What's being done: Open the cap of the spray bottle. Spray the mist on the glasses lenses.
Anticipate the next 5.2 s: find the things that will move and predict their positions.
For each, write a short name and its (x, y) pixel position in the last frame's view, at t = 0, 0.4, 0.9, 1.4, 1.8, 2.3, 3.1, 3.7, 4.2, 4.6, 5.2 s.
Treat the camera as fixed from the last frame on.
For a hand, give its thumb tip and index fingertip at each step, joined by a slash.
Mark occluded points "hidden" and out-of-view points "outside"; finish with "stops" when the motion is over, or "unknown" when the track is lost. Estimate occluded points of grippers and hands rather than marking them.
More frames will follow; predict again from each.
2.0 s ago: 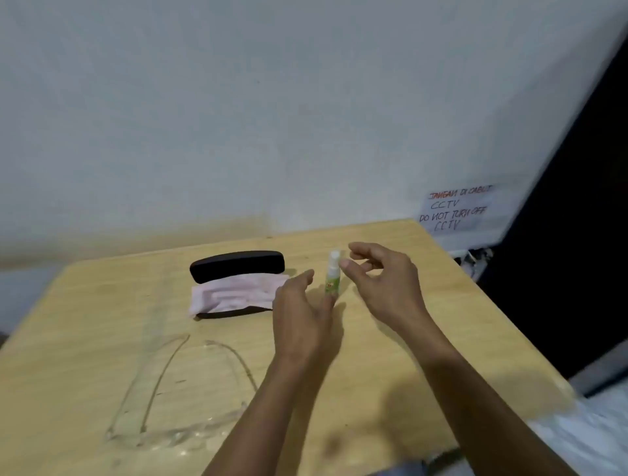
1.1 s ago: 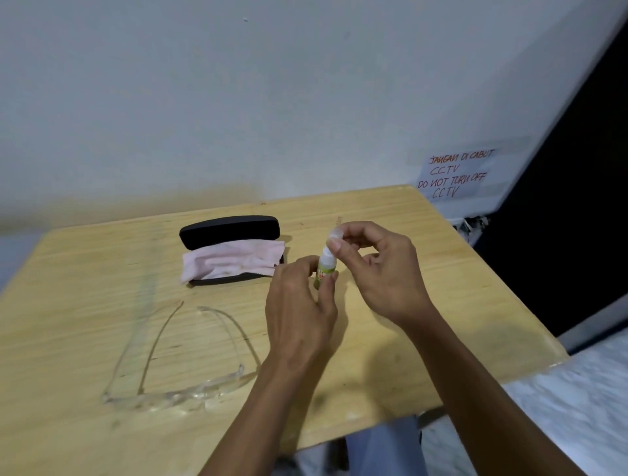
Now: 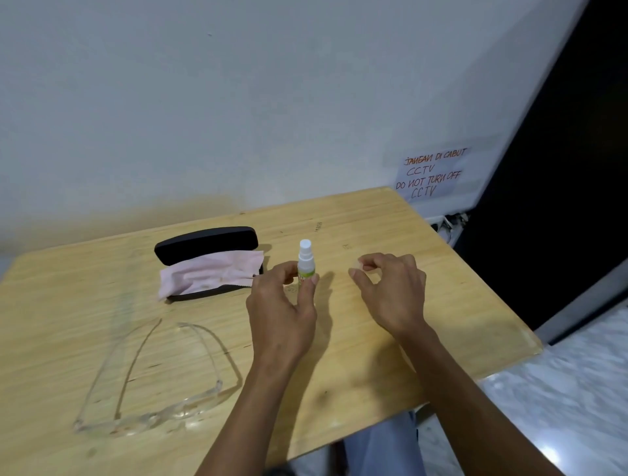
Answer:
small spray bottle with green label: (306, 270) (323, 252) (323, 250) (319, 254) (319, 254) (320, 251) (258, 335) (253, 375) (238, 341) (233, 328) (222, 327)
clear-framed glasses: (153, 412) (153, 412) (153, 412) (153, 412) (153, 412) (160, 400) (133, 365) (141, 357) (140, 328) (145, 324) (136, 330)
left hand: (312, 272)/(305, 263) (328, 254)/(324, 249) (326, 253)/(325, 246) (273, 291)/(263, 276) (141, 415)/(142, 391) (154, 410)/(153, 414) (122, 352)/(128, 364) (136, 338)/(138, 359) (132, 319)/(134, 331) (135, 316)/(137, 328) (129, 318)/(130, 330)
right hand: (354, 265)/(360, 258) (354, 270)/(368, 255) (354, 271)/(367, 257) (311, 304)/(312, 287) (261, 333)/(260, 320) (313, 249)/(324, 217) (255, 313)/(248, 266) (248, 330)/(220, 288) (218, 327)/(200, 279) (207, 298)/(199, 248) (198, 295)/(188, 261)

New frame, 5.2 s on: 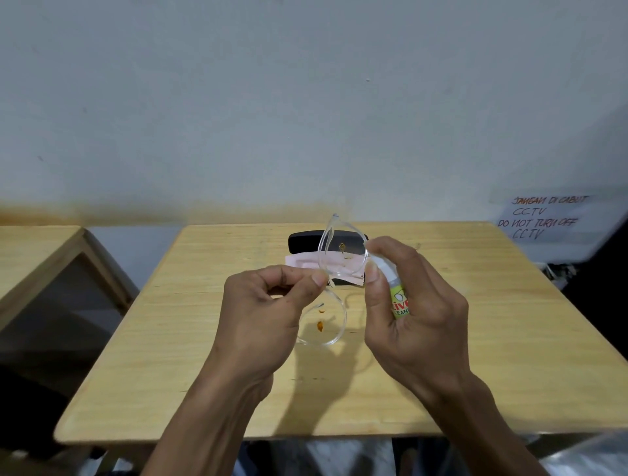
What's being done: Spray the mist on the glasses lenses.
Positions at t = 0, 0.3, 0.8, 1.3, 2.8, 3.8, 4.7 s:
small spray bottle with green label: (394, 292) (395, 292) (382, 350) (371, 344) (381, 314) (452, 280) (449, 259)
clear-framed glasses: (331, 282) (331, 283) (312, 259) (312, 262) (318, 257) (309, 256) (316, 252)
left hand: (325, 273)/(323, 282) (325, 274)/(323, 284) (304, 249)/(306, 260) (310, 249)/(308, 265) (307, 254)/(309, 255) (290, 260)/(293, 262) (291, 258)/(292, 258)
right hand: (379, 267)/(374, 242) (380, 267)/(375, 242) (359, 328)/(351, 291) (354, 317)/(348, 289) (374, 280)/(361, 261) (443, 254)/(426, 245) (440, 254)/(446, 241)

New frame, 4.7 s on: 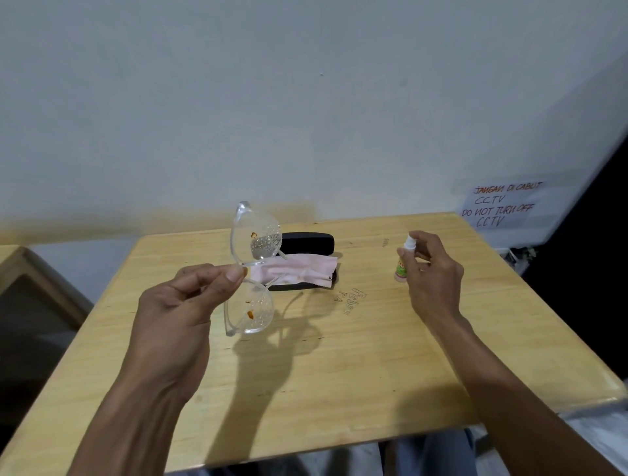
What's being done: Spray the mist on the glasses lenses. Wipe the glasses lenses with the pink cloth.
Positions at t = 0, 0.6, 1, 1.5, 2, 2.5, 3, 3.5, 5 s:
small spray bottle with green label: (404, 260) (399, 257) (388, 253) stops
clear-framed glasses: (251, 270) (243, 269) (235, 277) (227, 276) (269, 291) (279, 294) (277, 294) (280, 293) (275, 274)
pink cleaning cloth: (296, 270) (296, 270) (296, 270) (287, 267) (291, 245) (270, 257) (280, 262) (275, 265) (257, 239)
left hand: (241, 271)/(243, 270) (232, 272)/(236, 270) (224, 277)/(230, 276) (216, 277)/(223, 279) (261, 285)/(259, 294) (275, 281)/(273, 295) (274, 283)/(271, 296) (273, 284)/(272, 292) (267, 266)/(265, 272)
right hand: (404, 250)/(409, 236) (400, 244)/(413, 227) (328, 260)/(341, 253) (332, 253)/(333, 260) (298, 201)/(302, 214) (282, 253)/(279, 255) (288, 259)/(289, 235) (297, 249)/(291, 249) (285, 237)/(277, 220)

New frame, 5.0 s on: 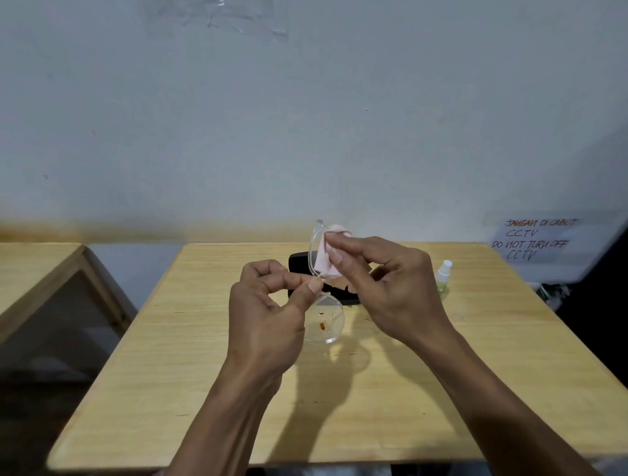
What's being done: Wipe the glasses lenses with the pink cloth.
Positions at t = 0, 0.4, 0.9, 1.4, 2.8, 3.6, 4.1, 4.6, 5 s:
pink cleaning cloth: (332, 253) (328, 250) (334, 251) (338, 258) (345, 262) (340, 241) (340, 251) (348, 255) (340, 248)
left hand: (318, 279)/(316, 284) (317, 276)/(314, 284) (324, 275)/(325, 280) (320, 276)/(319, 283) (322, 269)/(319, 276) (320, 265)/(319, 271) (325, 272)/(326, 279) (324, 266)/(322, 273) (321, 268)/(315, 274)
right hand: (336, 253)/(330, 239) (332, 258)/(326, 239) (332, 250)/(330, 233) (334, 260)/(332, 245) (337, 244)/(340, 231) (325, 255)/(331, 245) (331, 249)/(339, 239) (334, 240)/(343, 234) (338, 256)/(346, 247)

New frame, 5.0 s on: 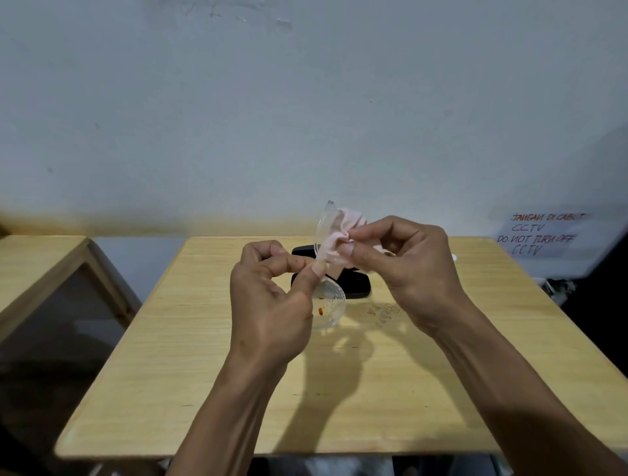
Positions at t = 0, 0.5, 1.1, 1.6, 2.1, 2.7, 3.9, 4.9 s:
clear-framed glasses: (328, 271) (322, 268) (324, 264) (325, 265) (325, 263) (323, 265) (298, 239) (306, 241)
pink cleaning cloth: (344, 236) (334, 228) (342, 238) (337, 234) (339, 231) (341, 234) (319, 271) (324, 279)
left hand: (324, 261)/(318, 267) (317, 257)/(315, 262) (319, 253)/(318, 258) (319, 254)/(320, 257) (318, 254)/(317, 258) (318, 255)/(314, 262) (296, 235)/(298, 248) (303, 242)/(301, 252)
right hand: (341, 249)/(350, 240) (323, 251)/(334, 244) (340, 230)/(343, 213) (334, 230)/(331, 208) (338, 232)/(339, 216) (338, 238)/(339, 221) (312, 279)/(319, 252) (307, 285)/(313, 279)

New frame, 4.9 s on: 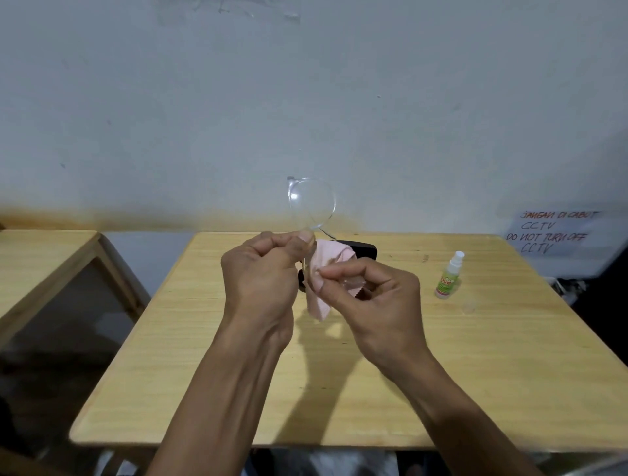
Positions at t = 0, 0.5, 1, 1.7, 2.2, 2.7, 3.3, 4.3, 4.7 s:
clear-framed glasses: (313, 236) (321, 230) (313, 224) (313, 227) (319, 226) (321, 228) (318, 227) (319, 227) (328, 230)
pink cleaning cloth: (331, 273) (329, 270) (335, 265) (324, 268) (332, 260) (332, 259) (332, 254) (337, 269) (348, 253)
left hand: (310, 237)/(309, 246) (314, 233)/(317, 244) (309, 226)/(307, 236) (309, 232)/(309, 240) (314, 233)/(317, 236) (319, 237)/(319, 232) (318, 233)/(318, 226) (315, 228)/(311, 226) (322, 237)/(320, 235)
right hand: (314, 279)/(320, 273) (320, 260)/(324, 248) (327, 267)/(342, 251) (311, 272)/(313, 242) (318, 256)/(322, 247) (318, 253)/(327, 246) (326, 245)/(337, 240) (319, 282)/(334, 280) (337, 253)/(355, 254)

